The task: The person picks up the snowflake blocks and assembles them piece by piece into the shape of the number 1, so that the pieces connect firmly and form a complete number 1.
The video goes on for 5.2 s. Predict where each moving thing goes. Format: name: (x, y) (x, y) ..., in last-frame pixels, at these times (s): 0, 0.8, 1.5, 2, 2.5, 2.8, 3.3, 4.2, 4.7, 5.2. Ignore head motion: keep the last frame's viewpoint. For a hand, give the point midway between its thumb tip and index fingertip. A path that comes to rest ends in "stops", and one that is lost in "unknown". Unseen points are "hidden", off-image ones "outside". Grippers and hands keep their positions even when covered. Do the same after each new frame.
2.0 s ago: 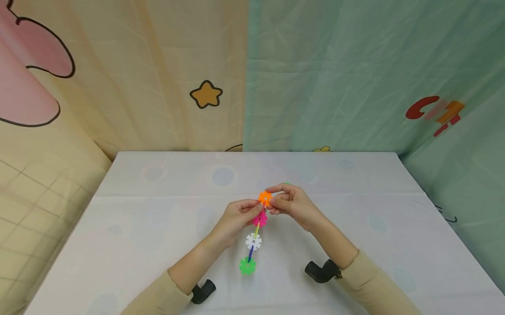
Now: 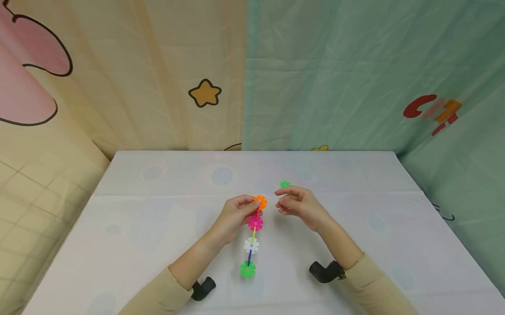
pink snowflake block: hidden (288, 201) (288, 201) (288, 200) (288, 201) (287, 201) (285, 197) (273, 194) stops
right hand: (276, 199) (295, 196) (292, 197) (287, 200) (288, 199) (287, 198) (285, 195) (272, 192) stops

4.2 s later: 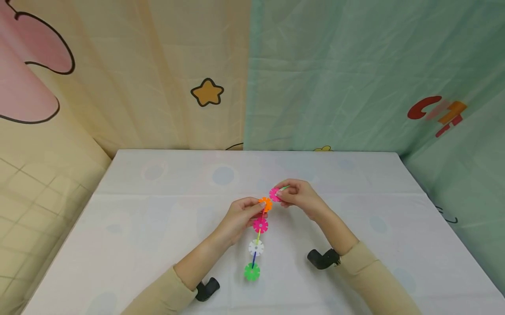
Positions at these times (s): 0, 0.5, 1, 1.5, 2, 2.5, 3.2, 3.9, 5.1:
multicolored snowflake block chain: (259, 236) (258, 238) (257, 237) (257, 238) (254, 237) (253, 239) (258, 242) (263, 248) (261, 250)
pink snowflake block: (275, 194) (273, 194) (272, 194) (269, 196) (266, 197) (265, 199) (269, 199) (270, 203) (268, 204)
right hand: (275, 192) (271, 192) (271, 192) (268, 194) (267, 195) (264, 196) (268, 198) (268, 202) (288, 187)

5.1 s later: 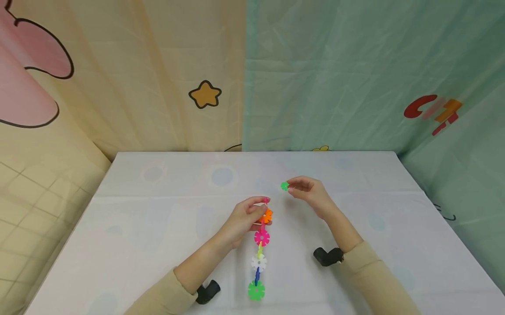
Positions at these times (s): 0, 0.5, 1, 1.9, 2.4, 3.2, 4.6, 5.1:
multicolored snowflake block chain: (260, 249) (260, 249) (258, 248) (256, 248) (256, 247) (254, 248) (246, 249) (246, 248)
green snowflake block: (285, 186) (285, 186) (285, 186) (284, 191) (283, 191) (271, 192) (265, 196) (264, 197)
right hand: (287, 187) (292, 184) (286, 184) (283, 189) (283, 189) (269, 189) (263, 194) (261, 194)

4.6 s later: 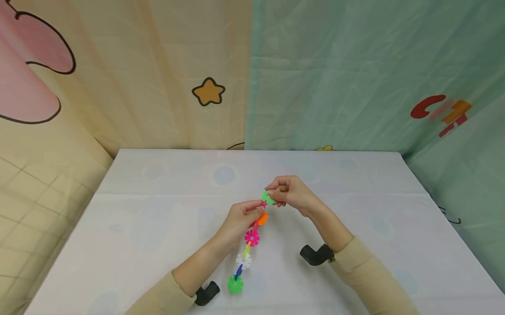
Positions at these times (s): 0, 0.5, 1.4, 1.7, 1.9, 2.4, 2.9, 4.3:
multicolored snowflake block chain: (249, 249) (248, 249) (258, 249) (258, 247) (258, 243) (259, 231) (262, 224) (265, 200)
pink snowflake block: (264, 207) (263, 207) (266, 205) (264, 202) (261, 199) (258, 189) (256, 183) (263, 170)
green snowflake block: (268, 197) (267, 198) (268, 195) (266, 193) (262, 190) (257, 181) (255, 175) (263, 163)
left hand: (263, 207) (264, 208) (265, 204) (264, 200) (261, 197) (257, 188) (255, 181) (257, 170)
right hand: (266, 194) (264, 194) (268, 191) (270, 191) (271, 198) (265, 224) (263, 223) (267, 197)

